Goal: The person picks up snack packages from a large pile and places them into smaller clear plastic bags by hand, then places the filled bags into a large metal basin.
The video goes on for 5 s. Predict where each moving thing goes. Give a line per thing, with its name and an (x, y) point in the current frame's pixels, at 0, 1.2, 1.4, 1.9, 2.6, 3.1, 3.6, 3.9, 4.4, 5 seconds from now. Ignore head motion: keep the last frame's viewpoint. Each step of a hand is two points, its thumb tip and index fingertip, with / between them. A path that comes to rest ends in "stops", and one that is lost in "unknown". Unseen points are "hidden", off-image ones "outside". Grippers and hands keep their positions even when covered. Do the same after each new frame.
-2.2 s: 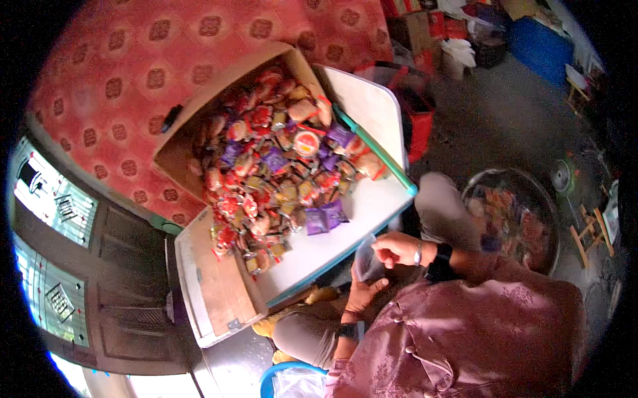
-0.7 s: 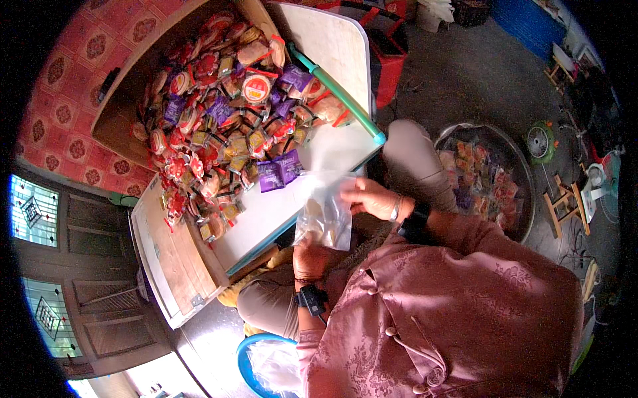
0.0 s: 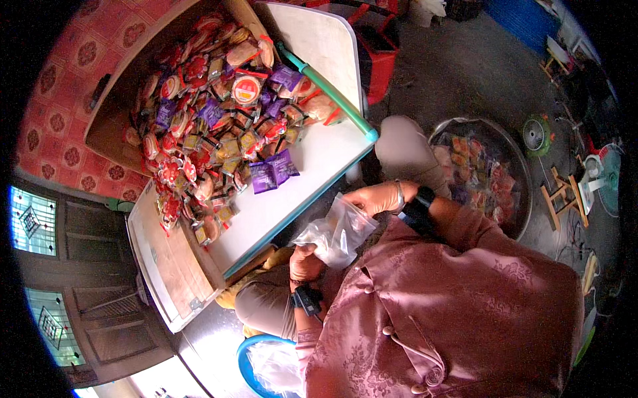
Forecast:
clear plastic bag of yellowish snacks: (337, 234) (336, 222) (331, 224) (327, 224) (329, 219) stops
left hand: (312, 246)/(321, 225) (317, 234)/(320, 220) (312, 232)/(318, 219) (310, 230)/(314, 219) (300, 226)/(312, 216) (295, 229)/(310, 218) (296, 229)/(311, 218) (294, 229)/(310, 216) (295, 230)/(309, 215) (300, 229)/(312, 218)
right hand: (357, 226)/(339, 218) (335, 208)/(331, 203) (336, 216)/(332, 212) (338, 222)/(335, 220) (344, 205)/(335, 206) (351, 212)/(339, 213) (343, 211)/(330, 197) (342, 205)/(331, 196) (346, 211)/(332, 203) (343, 188)/(330, 184)

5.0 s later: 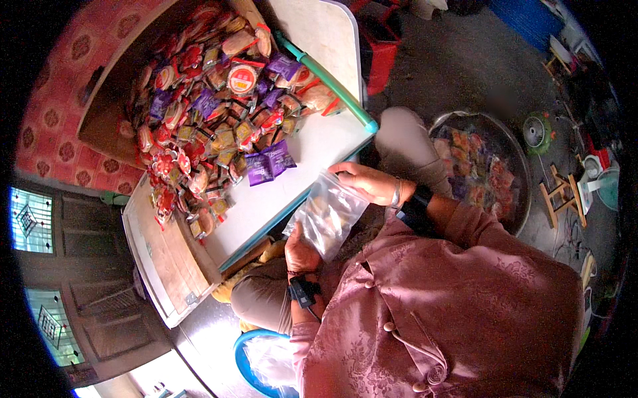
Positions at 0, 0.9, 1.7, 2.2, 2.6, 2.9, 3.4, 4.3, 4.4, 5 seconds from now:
clear plastic bag of yellowish snacks: (327, 212) (323, 217) (487, 128) (474, 183) (465, 176) stops
left hand: (297, 222)/(310, 211) (292, 227)/(304, 223) (292, 224)/(302, 214) (297, 229)/(304, 217) (296, 226)/(305, 218) (306, 230)/(313, 220) (325, 236)/(323, 226) (249, 291)/(252, 284) (241, 308)/(242, 302) (261, 346)/(274, 349)
right hand: (342, 181)/(329, 176) (338, 208)/(323, 202) (498, 136)/(493, 128) (478, 201)/(480, 199) (463, 205)/(466, 202) (448, 203)/(451, 198) (444, 132)/(440, 132) (352, 175)/(354, 176) (354, 171)/(356, 172) (357, 172)/(358, 173)

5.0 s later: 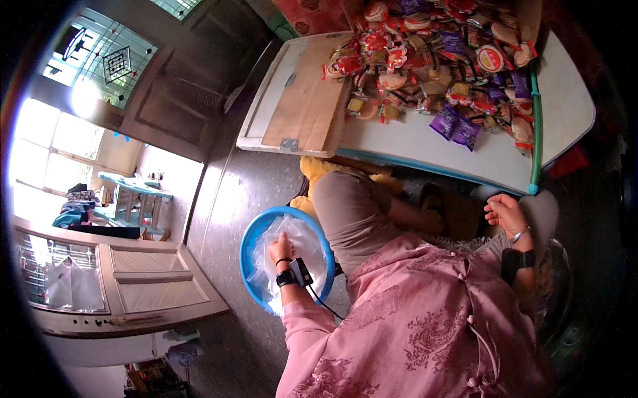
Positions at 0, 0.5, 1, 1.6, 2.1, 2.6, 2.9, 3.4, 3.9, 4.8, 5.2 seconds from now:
clear plastic zip bag: (279, 249) (279, 249) (461, 216) (451, 208) (454, 207) (452, 198) (464, 198) (458, 199) (459, 197) (458, 220) (459, 215)
purple snack packet: (466, 133) (466, 133) (466, 133) (466, 133) (466, 133) (466, 133) (466, 133) (462, 133) (470, 174) (460, 219) (463, 219)
left hand: (283, 231)/(289, 243) (288, 212)/(291, 221) (461, 210)/(459, 215) (442, 198)/(440, 203) (455, 213)/(450, 208) (426, 187)/(422, 185) (444, 174)/(440, 170) (457, 138)/(450, 125) (462, 177)/(458, 169) (450, 204)/(447, 199) (455, 199)/(454, 193)
right hand: (492, 202)/(491, 203) (486, 201)/(483, 203) (480, 209)/(475, 187) (470, 206)/(472, 203) (456, 207)/(456, 211) (465, 200)/(463, 207) (471, 196)/(470, 203) (464, 198)/(467, 205) (466, 196)/(469, 203) (462, 203)/(459, 209) (463, 199)/(461, 204)

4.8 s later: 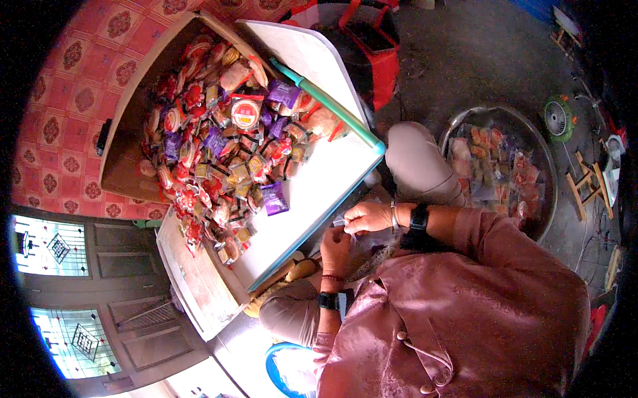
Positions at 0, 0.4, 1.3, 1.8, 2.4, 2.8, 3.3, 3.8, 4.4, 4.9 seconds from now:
clear plastic zip bag: (363, 237) (359, 235) (352, 227) (353, 226) (356, 233) (353, 236) (362, 255) (346, 248) (330, 240) (337, 235)
purple snack packet: (274, 199) (274, 199) (279, 198) (300, 209) (336, 230) (341, 229) hidden hidden hidden hidden
left hand: (347, 232)/(342, 230) (342, 230)/(338, 226) (281, 197)/(265, 195) (302, 215)/(299, 225) (338, 233)/(330, 237) (353, 240)/(347, 244) (332, 241)/(356, 234) (328, 248)/(336, 243) (317, 252)/(323, 241) (314, 250)/(325, 231)
right hand: (345, 231)/(352, 233) (345, 226)/(351, 226) (351, 219)/(354, 219) (349, 219)/(357, 219) (347, 225)/(354, 223) (346, 228)/(352, 224) (363, 254)/(365, 251) (352, 208)/(354, 210) (349, 233)/(329, 224) (346, 227)/(334, 219)

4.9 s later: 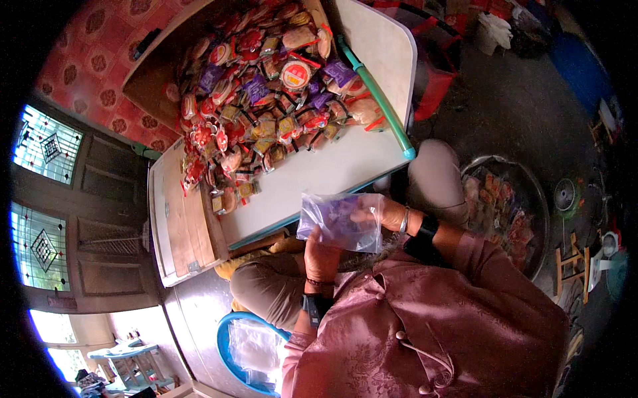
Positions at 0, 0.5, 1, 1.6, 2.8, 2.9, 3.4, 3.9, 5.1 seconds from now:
clear plastic zip bag: (341, 221) (330, 218) (338, 213) (346, 208) (509, 267) (510, 263) (504, 245) hidden hidden
left hand: (315, 227)/(331, 212) (304, 226)/(318, 213) (313, 222)/(322, 211) (310, 226)/(326, 215) (310, 230)/(320, 221) (310, 230)/(320, 221) (321, 234)/(330, 228) (330, 238)/(338, 227) (258, 320)/(259, 329)
right hand: (354, 216)/(344, 205) (360, 201)/(350, 203) (357, 205)/(341, 208) (359, 194)/(346, 196) (509, 269)/(505, 267) (512, 266)/(508, 264) (503, 262)/(498, 262) (494, 178)/(492, 179) (359, 216)/(360, 216)

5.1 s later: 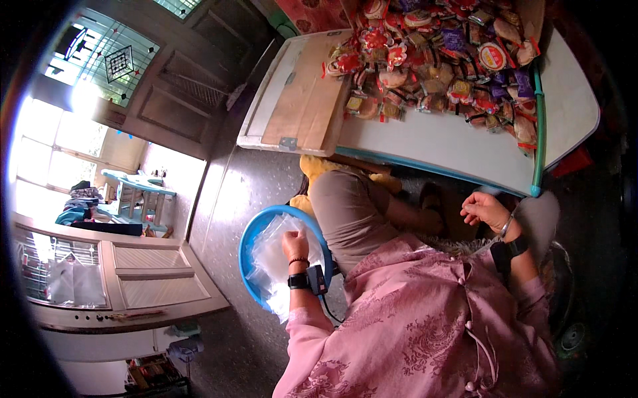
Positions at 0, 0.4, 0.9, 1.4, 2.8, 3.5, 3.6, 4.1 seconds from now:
clear plastic zip bag: (284, 244) (287, 229) (444, 202) (439, 199) (459, 196) (458, 196) (457, 197) (463, 207)
small clear-wrapped brown snack: (392, 112) (392, 112) (392, 112) (392, 112) (392, 107) (418, 134) (427, 139) (456, 195)
left hand: (305, 227)/(299, 234) (301, 211)/(300, 208) (449, 204)/(457, 197) (421, 167)/(426, 166) (402, 123)/(398, 108) (417, 144)/(412, 133) (426, 150)/(420, 140) (454, 204)/(450, 187)
right hand: (469, 206)/(468, 207) (465, 206)/(464, 208) (462, 216)/(456, 184) (461, 210)/(464, 209) (471, 186)/(470, 196) stops

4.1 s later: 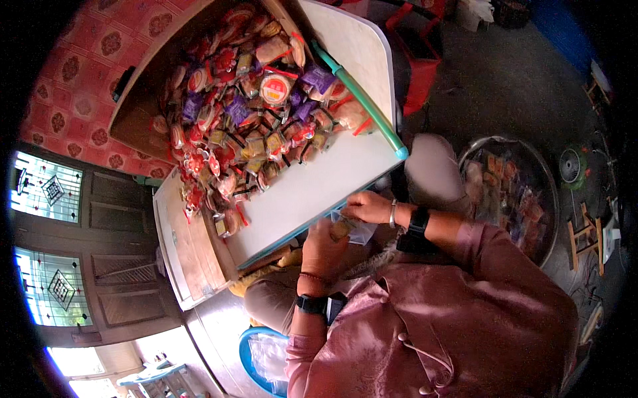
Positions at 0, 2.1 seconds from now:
left hand: (345, 235)/(331, 225) (285, 214)/(286, 209)

